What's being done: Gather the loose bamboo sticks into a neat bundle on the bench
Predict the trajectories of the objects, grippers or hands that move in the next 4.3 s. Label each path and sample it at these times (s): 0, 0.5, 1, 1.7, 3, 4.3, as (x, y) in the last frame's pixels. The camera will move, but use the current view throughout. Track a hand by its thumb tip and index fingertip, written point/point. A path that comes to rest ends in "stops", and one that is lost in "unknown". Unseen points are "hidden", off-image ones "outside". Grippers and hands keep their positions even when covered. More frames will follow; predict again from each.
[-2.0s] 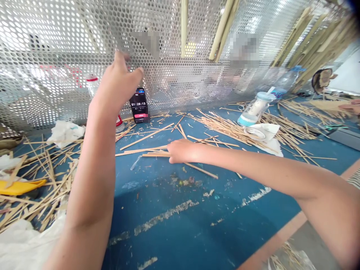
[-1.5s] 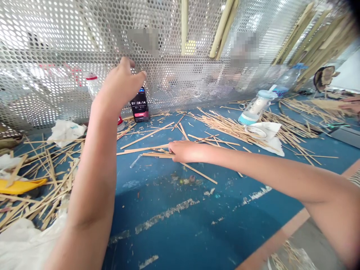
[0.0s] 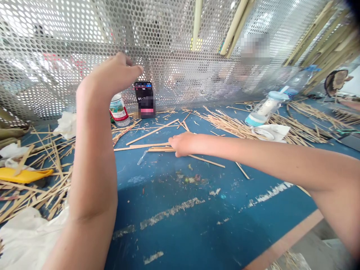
small bunch of bamboo sticks: (169, 150) (172, 149) (176, 152) (175, 150) (186, 154) hidden
left hand: (144, 71)/(134, 71) (156, 81)/(146, 80) (158, 85)/(146, 88) (159, 89)/(146, 89) (154, 88)/(139, 90) (191, 162)/(180, 164)
right hand: (178, 155)/(172, 146) (178, 154)/(179, 148) (180, 157)/(180, 153) (183, 151)/(182, 151) (208, 155)/(195, 155) (294, 168)/(287, 162)

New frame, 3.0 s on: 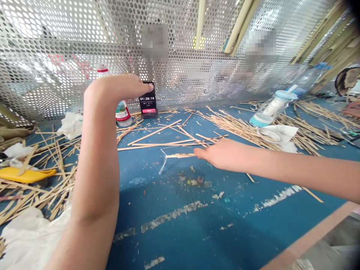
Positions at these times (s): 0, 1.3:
left hand: (156, 88)/(142, 90) (195, 165)/(183, 167)
right hand: (211, 157)/(198, 157) (305, 172)/(297, 166)

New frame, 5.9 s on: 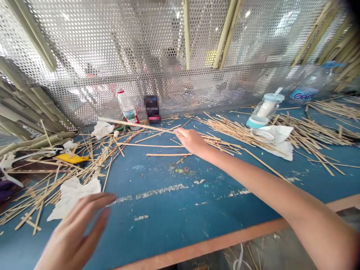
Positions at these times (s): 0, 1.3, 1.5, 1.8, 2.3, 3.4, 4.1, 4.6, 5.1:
bundle of thin bamboo sticks: (232, 131) (225, 126) (221, 129) (216, 131) (195, 137) (211, 150) (208, 147) (201, 150) (189, 151)
long flat bamboo strip: (141, 126) hidden hidden hidden hidden (221, 140) (235, 125) (244, 128) (244, 128)
white tissue with tape ring: (274, 140) (274, 140) (274, 140) (274, 140) (274, 140) (299, 140) (301, 146) stops
left hand: (123, 210)/(134, 190) (199, 160)/(203, 151) (206, 173)/(211, 157) (201, 165)/(210, 158) (183, 147)/(191, 137) (192, 152)/(194, 142) (191, 151)/(196, 147) (186, 166)/(185, 141) (190, 157)/(185, 148)
right hand: (177, 133)/(174, 135) (231, 127)/(231, 127) (230, 123)/(230, 123) (224, 128)/(226, 130) (196, 142)/(199, 140) (286, 141)/(281, 141) (235, 129)/(235, 128) (201, 137)/(202, 140) (186, 160)/(190, 147)

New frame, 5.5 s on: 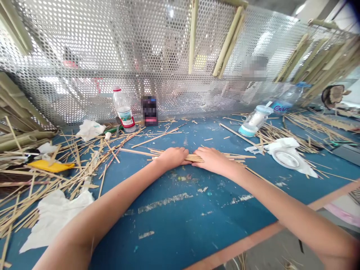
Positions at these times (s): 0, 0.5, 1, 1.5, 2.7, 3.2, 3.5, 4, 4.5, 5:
bundle of thin bamboo sticks: (192, 158) (191, 155) (232, 80) hidden (171, 99) (164, 97) (157, 103) (158, 104) (152, 78) (185, 125)
left hand: (192, 163)/(184, 157) (187, 158)/(180, 152) (196, 125)/(194, 120) (176, 112)/(171, 98) (168, 111)/(163, 100) (156, 103)/(150, 88) (156, 104)/(150, 92) (150, 100)/(149, 101) (116, 82)/(115, 72) (149, 134)/(147, 128)
right hand: (193, 165)/(195, 159) (187, 161)/(185, 155) (198, 102)/(200, 105) (164, 95)/(166, 99) (153, 123)/(155, 106) (149, 119)/(153, 101) (149, 127)/(156, 102) (145, 138)/(142, 135) (167, 114)/(169, 112) (192, 129)/(193, 122)

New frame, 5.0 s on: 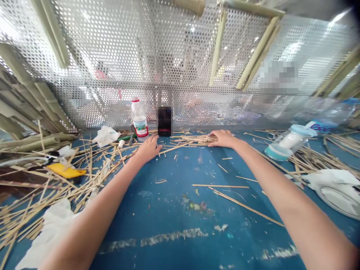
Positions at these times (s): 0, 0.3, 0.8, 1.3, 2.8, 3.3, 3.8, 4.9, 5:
bundle of thin bamboo sticks: (202, 140) (203, 141) (203, 141) (203, 141) (210, 140) (225, 139) (225, 139) (207, 141) (206, 140)
left hand: (162, 145)/(160, 137) (160, 145)/(159, 142) (158, 145)/(158, 143) (153, 145)/(156, 146) unknown
right hand: (208, 142)/(210, 135) (190, 130)/(185, 122) (176, 140)/(170, 134) (174, 150)/(171, 145) (217, 144)/(215, 146) (200, 149)/(194, 150) (177, 150)/(173, 150) (210, 144)/(208, 144) (210, 141)/(206, 139)

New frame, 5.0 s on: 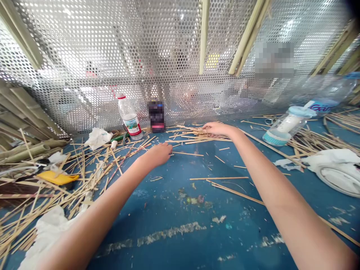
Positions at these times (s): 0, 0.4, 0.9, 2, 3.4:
left hand: (169, 153)/(170, 154) (168, 154)/(168, 156) (169, 155)/(168, 153) (163, 148)/(161, 148) (167, 150)/(166, 142)
right hand: (205, 133)/(202, 132) (211, 139)/(214, 141) (211, 134)/(213, 137) (184, 159)/(184, 161) (211, 125)/(208, 126)

